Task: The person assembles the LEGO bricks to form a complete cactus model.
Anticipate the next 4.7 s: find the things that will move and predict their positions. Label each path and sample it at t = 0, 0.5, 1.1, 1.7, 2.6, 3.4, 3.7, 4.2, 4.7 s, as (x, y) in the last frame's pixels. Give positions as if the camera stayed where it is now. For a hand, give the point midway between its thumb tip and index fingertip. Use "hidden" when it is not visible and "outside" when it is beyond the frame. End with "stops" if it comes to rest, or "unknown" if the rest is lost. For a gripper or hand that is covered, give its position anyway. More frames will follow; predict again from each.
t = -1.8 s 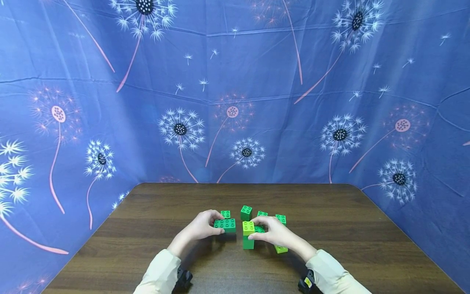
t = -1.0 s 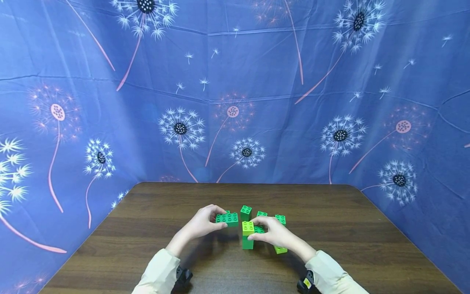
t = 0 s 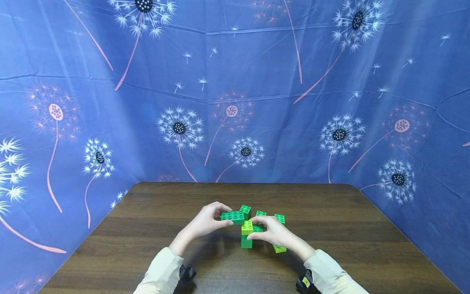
long green 2x4 brick: (233, 218) (236, 219) (240, 220) stops
left hand: (236, 220) (240, 220) (243, 220) (245, 222) stops

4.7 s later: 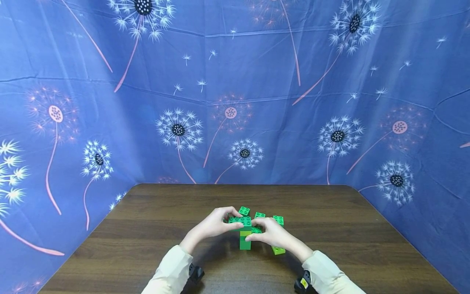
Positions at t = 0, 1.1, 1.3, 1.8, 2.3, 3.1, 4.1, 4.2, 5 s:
right hand: (250, 236) (250, 237) (250, 237) (251, 238) (249, 238) (250, 238) (261, 238) (263, 240) (274, 247)

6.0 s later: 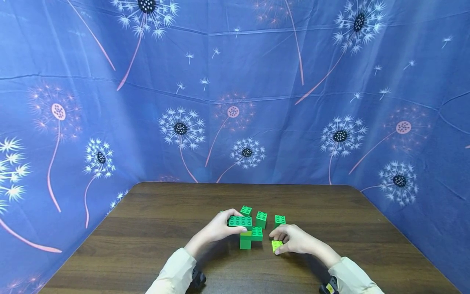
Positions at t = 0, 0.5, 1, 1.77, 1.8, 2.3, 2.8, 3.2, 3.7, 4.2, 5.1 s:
lime green 2x2 plate: (278, 246) (277, 246) (278, 244) (275, 235) (275, 235) (272, 230) (268, 227) (265, 228) stops
right hand: (277, 248) (281, 251) (280, 249) (276, 238) (276, 238) (274, 233) (269, 231) (266, 232) stops

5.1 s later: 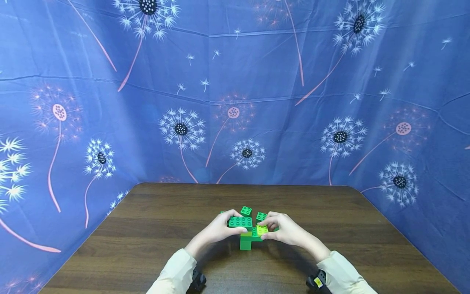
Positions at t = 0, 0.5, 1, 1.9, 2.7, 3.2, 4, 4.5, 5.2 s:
right hand: (263, 234) (264, 234) (263, 234) (270, 232) (276, 222) (279, 218) (283, 221) (283, 224) (281, 227)

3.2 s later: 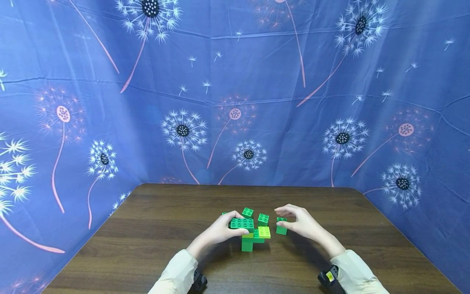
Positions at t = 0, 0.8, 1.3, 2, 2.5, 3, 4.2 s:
right hand: (280, 220) (284, 222) (285, 225) (282, 228) (282, 232) (283, 233) (281, 223)

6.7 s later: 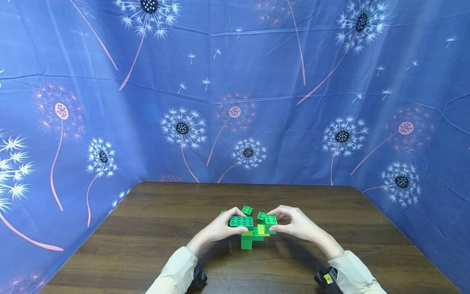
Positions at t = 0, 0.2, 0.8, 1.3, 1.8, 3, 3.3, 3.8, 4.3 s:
right hand: (273, 224) (273, 224) (273, 225) (273, 225) (273, 224) (280, 219) (278, 217) (277, 213) (271, 215)

